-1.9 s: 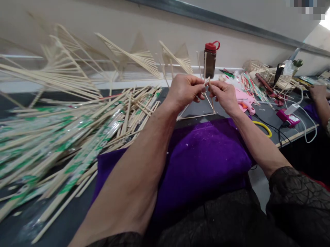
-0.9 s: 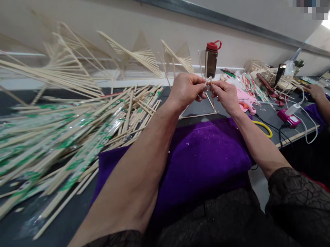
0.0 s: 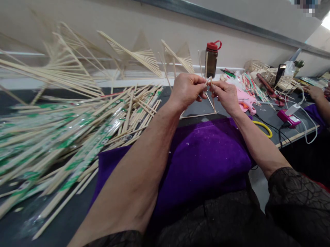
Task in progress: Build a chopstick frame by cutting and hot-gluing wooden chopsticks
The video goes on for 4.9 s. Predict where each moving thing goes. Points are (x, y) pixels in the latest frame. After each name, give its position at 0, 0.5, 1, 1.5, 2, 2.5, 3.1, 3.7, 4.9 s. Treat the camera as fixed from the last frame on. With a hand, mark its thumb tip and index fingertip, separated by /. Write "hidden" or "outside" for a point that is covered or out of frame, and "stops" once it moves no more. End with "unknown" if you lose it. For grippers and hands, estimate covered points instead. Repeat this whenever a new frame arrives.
wooden chopstick frame: (200, 104) (200, 105) (200, 105) (199, 105) (200, 105) (200, 105) (198, 103) (210, 90) (210, 90)
left hand: (209, 87)/(211, 86) (209, 87)/(211, 87) (209, 86)/(211, 87) (210, 86)/(210, 87) (207, 88)/(211, 88) (208, 87)/(211, 88) (204, 83)/(206, 79) (117, 27)/(120, 12) (208, 103)/(214, 97)
right hand: (207, 82)/(204, 85) (207, 82)/(205, 86) (207, 82)/(204, 85) (207, 83)/(204, 86) (208, 83)/(204, 85) (208, 82)/(204, 86) (212, 87)/(206, 85) (221, 86)/(216, 84) (192, 99)/(189, 98)

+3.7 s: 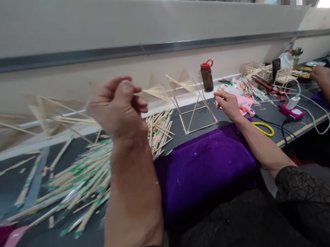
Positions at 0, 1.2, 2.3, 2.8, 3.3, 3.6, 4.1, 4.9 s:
wooden chopstick frame: (195, 110) (195, 110) (195, 110) (195, 110) (195, 110) (198, 112) (202, 114) (203, 115)
left hand: (129, 85)/(129, 78) (198, 119)/(203, 113) (192, 139)/(195, 149) (197, 139)/(193, 153) (189, 127)/(191, 119) (190, 99)/(188, 91) (199, 102)/(201, 105) (201, 102)/(204, 107)
right hand: (215, 97)/(211, 96) (193, 114)/(192, 113) (183, 140)/(183, 148) (198, 125)/(202, 130) (217, 94)/(215, 91) (207, 104)/(204, 103) (204, 104)/(200, 107) (204, 103)/(201, 107)

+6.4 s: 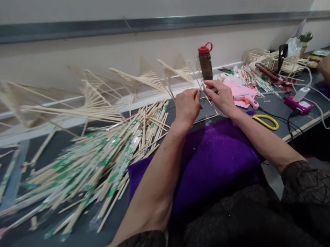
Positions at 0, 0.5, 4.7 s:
wooden chopstick frame: (203, 106) (202, 107) (193, 104)
right hand: (203, 89)/(199, 86) (200, 80)/(201, 86) (203, 83)/(202, 89)

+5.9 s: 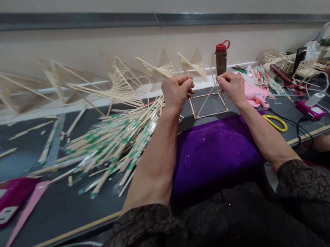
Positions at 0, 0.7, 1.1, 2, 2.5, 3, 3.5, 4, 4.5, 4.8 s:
wooden chopstick frame: (207, 99) (207, 99) (207, 99) (205, 93) (206, 99) (207, 99) (202, 103) (196, 100) (201, 100) (201, 100)
left hand: (191, 82)/(193, 82) (191, 83)/(193, 83) (190, 83)/(193, 83) (191, 82)/(194, 82) (189, 82)/(193, 80) (190, 83)/(193, 82) (195, 83)/(200, 85) (171, 78)/(172, 73) (178, 74)/(177, 66) (181, 78)/(182, 69)
right hand: (218, 76)/(216, 83) (217, 75)/(216, 83) (219, 74)/(218, 87) (200, 105)/(200, 110) (240, 199)/(242, 200) (229, 79)/(229, 86) (194, 82)/(193, 87) (192, 83)/(193, 92) (188, 86)/(188, 95) (188, 89)/(188, 97)

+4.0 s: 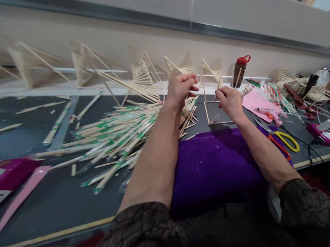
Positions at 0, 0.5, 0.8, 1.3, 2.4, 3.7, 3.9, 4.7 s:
left hand: (197, 83)/(198, 78) (202, 79)/(202, 72) (203, 83)/(205, 76) (208, 76)/(206, 73) (206, 81)/(208, 75) (205, 80)/(210, 77) stops
right hand: (216, 91)/(215, 99) (213, 93)/(210, 101) (211, 96)/(209, 102) (209, 95)/(208, 102) (207, 93)/(205, 102) stops

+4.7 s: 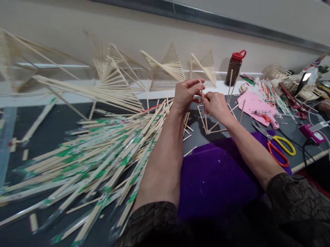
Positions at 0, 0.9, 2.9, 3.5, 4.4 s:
wooden chopstick frame: (215, 115) hidden (221, 110) stops
pink hot glue gun: (269, 118) (269, 118) hidden (285, 110) (240, 71)
right hand: (203, 98)/(201, 105) (203, 105)/(199, 108) unknown

